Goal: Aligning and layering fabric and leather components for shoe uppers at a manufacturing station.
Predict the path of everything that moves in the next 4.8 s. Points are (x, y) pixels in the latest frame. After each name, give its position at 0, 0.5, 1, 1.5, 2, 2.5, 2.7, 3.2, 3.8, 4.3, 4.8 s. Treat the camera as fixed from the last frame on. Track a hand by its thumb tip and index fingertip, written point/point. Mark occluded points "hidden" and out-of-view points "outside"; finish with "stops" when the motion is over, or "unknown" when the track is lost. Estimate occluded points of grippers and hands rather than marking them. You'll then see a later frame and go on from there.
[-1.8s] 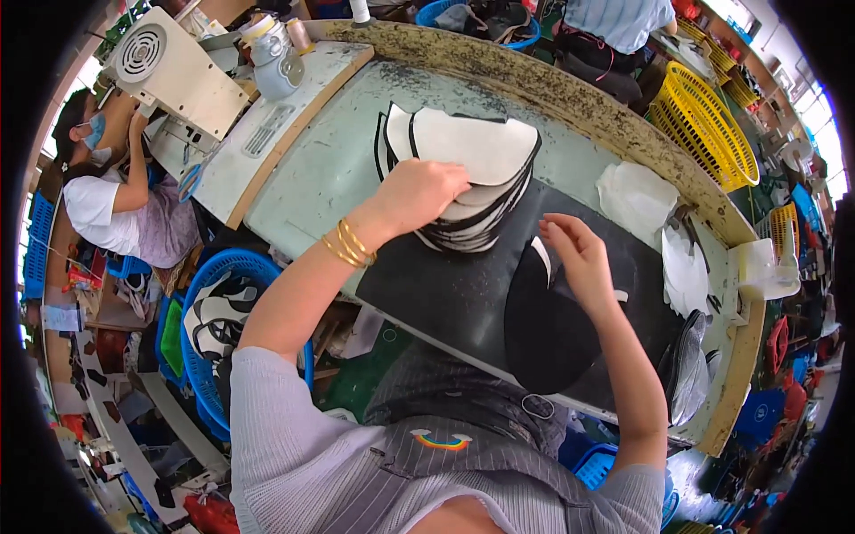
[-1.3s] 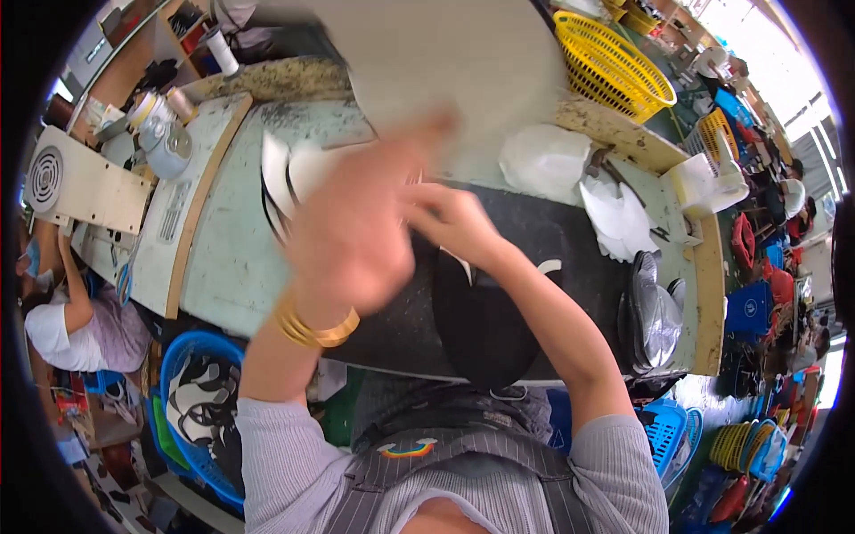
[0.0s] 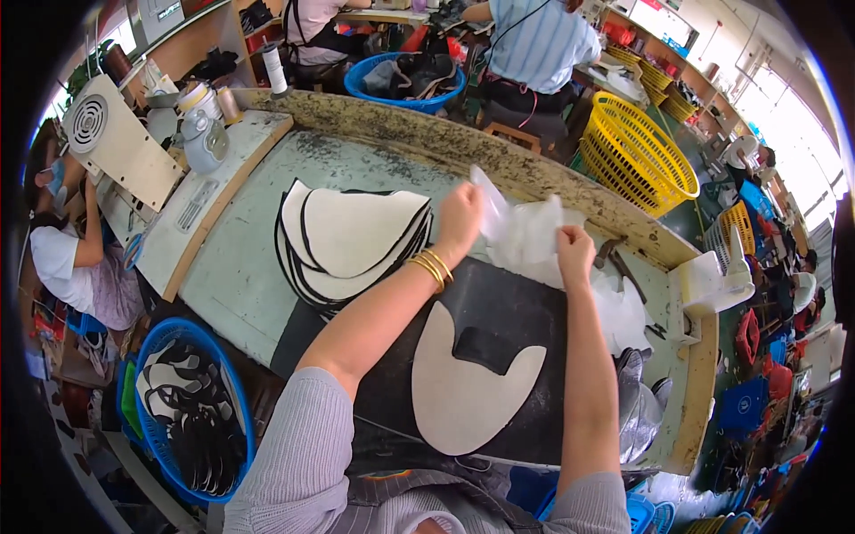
thin translucent white adhesive sheet: (532, 230) (508, 278) (486, 386) (502, 414) (452, 441) (393, 451) (435, 466) (471, 445) (457, 422) (457, 419) (466, 416)
clear backing film: hidden hidden hidden (530, 412) (519, 447) (529, 496) hidden hidden hidden hidden hidden
left hand: (481, 186)/(477, 200) (451, 300)/(430, 261) (479, 403)/(493, 390) (488, 416)/(496, 407) (435, 438)/(424, 440) (370, 437)/(355, 431) (447, 485)/(433, 482) (448, 422)/(445, 414) (429, 404)/(429, 389) (439, 478)/(464, 426) (461, 479)/(481, 424)
right hand: (560, 231)/(561, 229) (539, 296)/(549, 278) (495, 407)/(496, 395) (536, 416)/(541, 413) (543, 440)/(549, 443) (550, 492)/(559, 488) (466, 512)/(497, 479) (495, 424)/(494, 411) (481, 419)/(496, 398) (487, 417)/(505, 394) (504, 416)/(521, 395)

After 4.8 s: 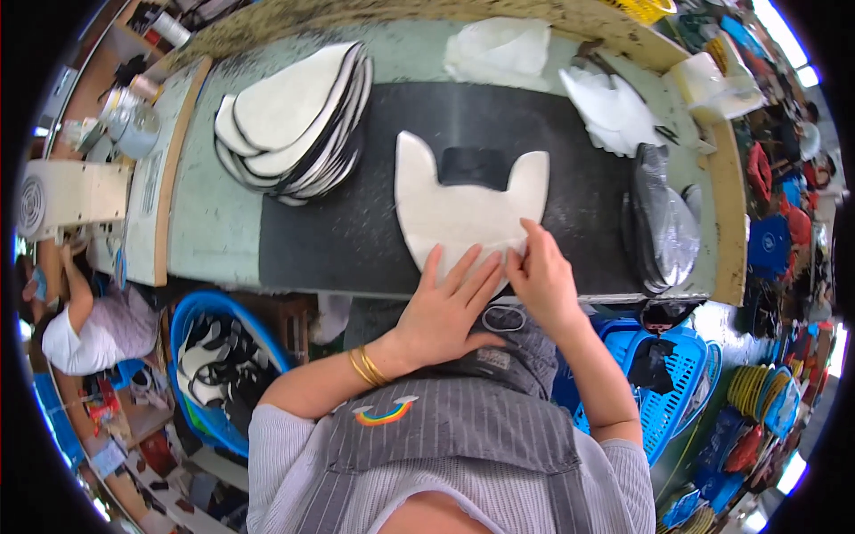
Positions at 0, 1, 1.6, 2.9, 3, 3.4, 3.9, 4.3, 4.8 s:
white half-moon toe reinforcement: hidden (601, 95) (483, 196) (480, 276) stops
black fabric lining piece: hidden hidden hidden (661, 235) (615, 241) (518, 200) (501, 218) (452, 231) (488, 288)
clear plastic lining backing film: hidden hidden hidden hidden hidden hidden (546, 270) (529, 239) (579, 338)
left hand: (494, 342)/(495, 269) (611, 161)/(606, 128) (480, 182)/(489, 170) (581, 316)/(586, 267) (614, 322)/(609, 248) (502, 234)/(516, 224) (506, 250)/(516, 236) (522, 274)/(498, 276) (466, 227)/(470, 236)
right hand: (519, 253)/(529, 221) (617, 116)/(612, 116) (536, 211)/(559, 155) (666, 242)/(663, 249) (631, 224)/(626, 227) (526, 248)/(523, 222) (565, 237)/(573, 227) (542, 231)/(547, 227) (608, 358)/(612, 361)

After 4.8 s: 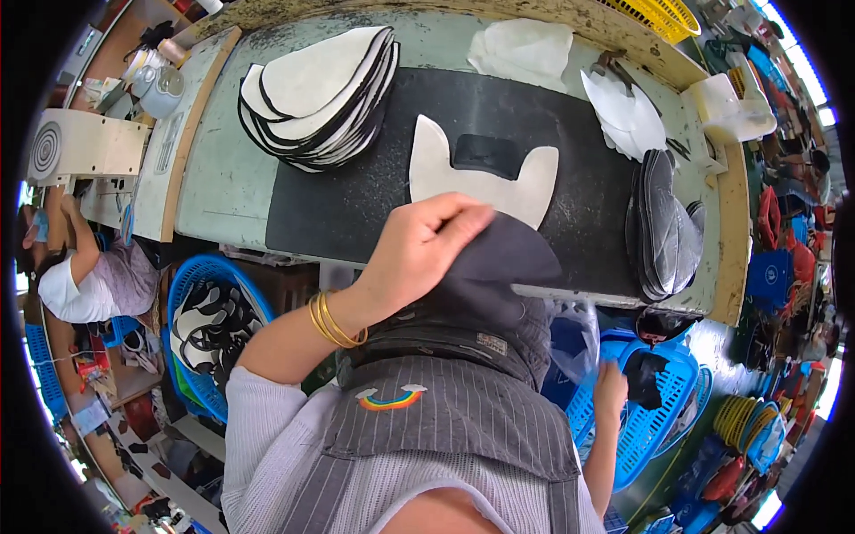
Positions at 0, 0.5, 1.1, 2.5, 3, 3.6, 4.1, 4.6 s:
cream U-shaped shoe upper: (315, 73) (315, 73) (315, 73) (315, 73) (315, 73) (315, 73) (324, 74) outside
black fabric lining piece: (492, 267) (523, 301) (477, 221) (480, 217) (480, 224) (461, 207) stops
left hand: (477, 203)/(479, 214) (455, 350)/(439, 326) (429, 185)/(428, 165) (475, 295)/(494, 267) (440, 177)/(445, 144) (449, 217)/(450, 172) (331, 123)/(314, 120) outside
right hand: (602, 364)/(605, 368) (596, 271)/(545, 241) (522, 221)/(523, 207) (546, 197)/(552, 195) (452, 240)/(430, 203) (492, 330)/(463, 285) (364, 112)/(368, 103) (302, 121)/(309, 92)

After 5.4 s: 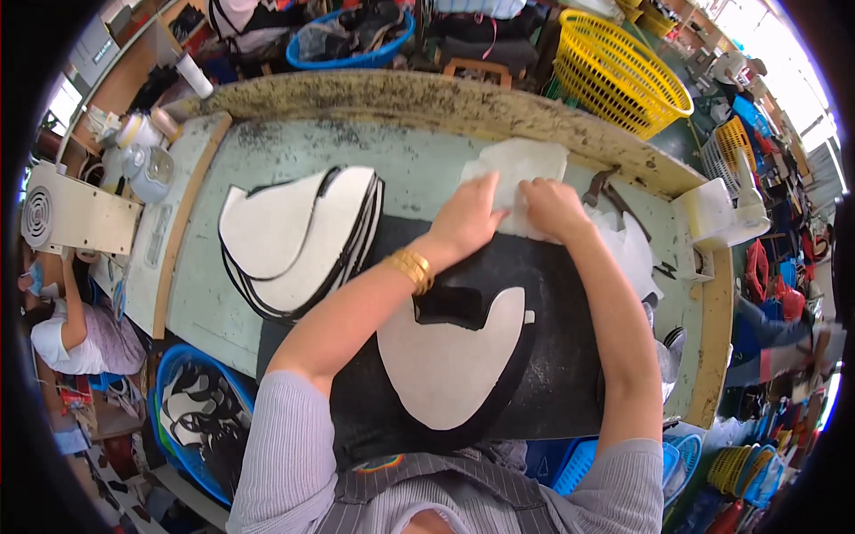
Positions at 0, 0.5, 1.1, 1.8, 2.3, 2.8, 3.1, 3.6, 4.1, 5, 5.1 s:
thin translucent white adhesive sheet: (518, 194) (604, 158) (441, 312) (491, 348) (443, 306) (355, 345) (453, 416) (464, 433) (442, 391) (431, 387) (431, 387)
bunch of white half-moon pieces: (625, 251) (625, 251) (625, 251) (625, 251) (625, 251) (625, 251) (625, 251) (625, 251) (625, 251) (625, 251) (614, 267)
left hand: (504, 210)/(496, 181) (541, 203)/(519, 179) (442, 342)/(452, 333) (483, 351)/(494, 342) (433, 312)/(426, 315) (357, 344)/(356, 336) (453, 430)/(456, 403) (454, 432)/(450, 417) (412, 385)/(406, 369) (464, 456)/(473, 401) (466, 463)/(474, 408)
right hand: (536, 203)/(528, 191) (618, 165)/(614, 160) (463, 349)/(457, 332) (513, 343)/(518, 342) (459, 298)/(462, 293) (516, 283)/(542, 249) (467, 405)/(465, 392) (485, 438)/(480, 418) (472, 388)/(477, 379) (594, 325)/(604, 318) (633, 281)/(641, 271)

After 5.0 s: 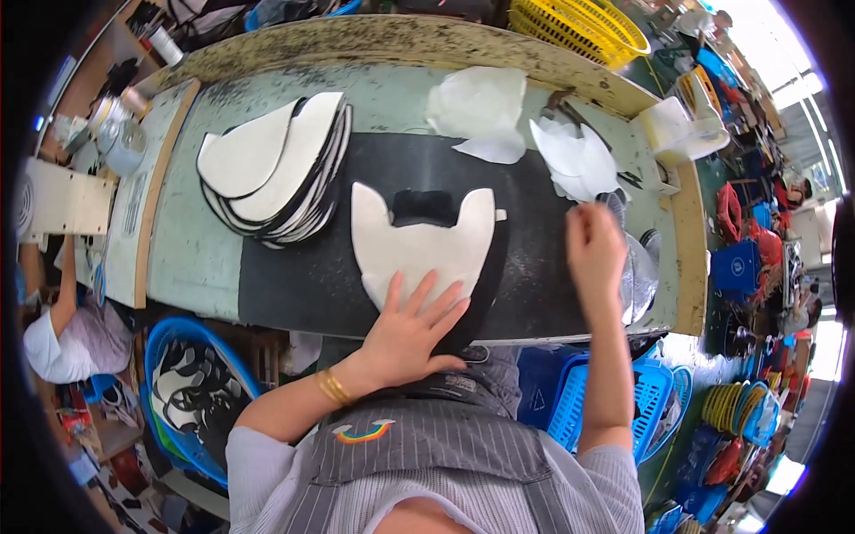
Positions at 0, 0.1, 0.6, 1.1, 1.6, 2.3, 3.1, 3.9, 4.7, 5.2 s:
white half-moon toe reinforcement: (574, 158) (583, 159) (530, 159) (529, 167) (427, 298) (420, 301) (398, 318) stops
bunch of white half-moon pieces: (580, 167) (584, 170) (562, 147) (547, 141) (570, 152) stops
black fabric lining piece: hidden hidden hidden hidden hidden hidden (505, 259) (418, 267) (445, 332) (490, 346)
left hand: (460, 367)/(462, 304) (464, 374)/(463, 312) (488, 206)/(487, 195) (526, 150)/(528, 145) (407, 288)/(412, 275) (439, 354)/(442, 313) (501, 297)/(503, 290) (478, 292)/(492, 275) (435, 275)/(438, 286) (444, 406)/(427, 385)
right hand: (571, 218)/(580, 211) (602, 178)/(609, 169) (555, 202)/(550, 172) (565, 176)/(563, 150) (471, 288)/(473, 259) (523, 282)/(546, 258) (513, 294)/(522, 282) (508, 295)/(508, 285) (581, 373)/(584, 372) (553, 316)/(500, 295)

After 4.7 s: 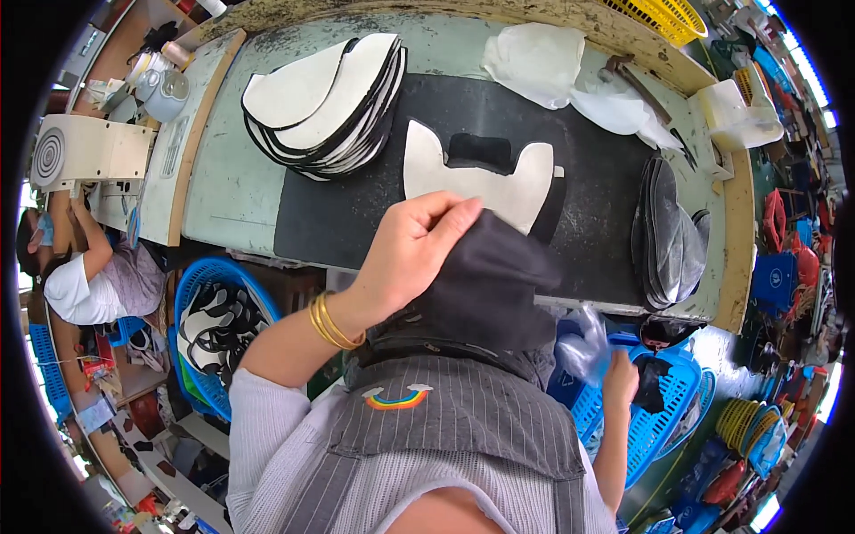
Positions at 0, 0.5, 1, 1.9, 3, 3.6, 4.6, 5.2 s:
black fabric lining piece: (488, 278) (534, 294) (487, 234) (486, 235) (481, 210) (484, 223) (496, 224) (496, 224)
left hand: (482, 216)/(484, 229) (478, 357)/(463, 332) (430, 191)/(435, 179) (459, 218)/(445, 164) (471, 273)/(486, 236) (423, 258)/(454, 244) (456, 234)/(460, 166) (322, 125)/(306, 125)
right hand: (615, 348)/(617, 348) (600, 274)/(548, 246) (534, 227)/(529, 214) (525, 213)/(532, 223) (498, 268)/(490, 228) (514, 276)/(493, 253) (559, 156)/(570, 108) (404, 142)/(405, 102)

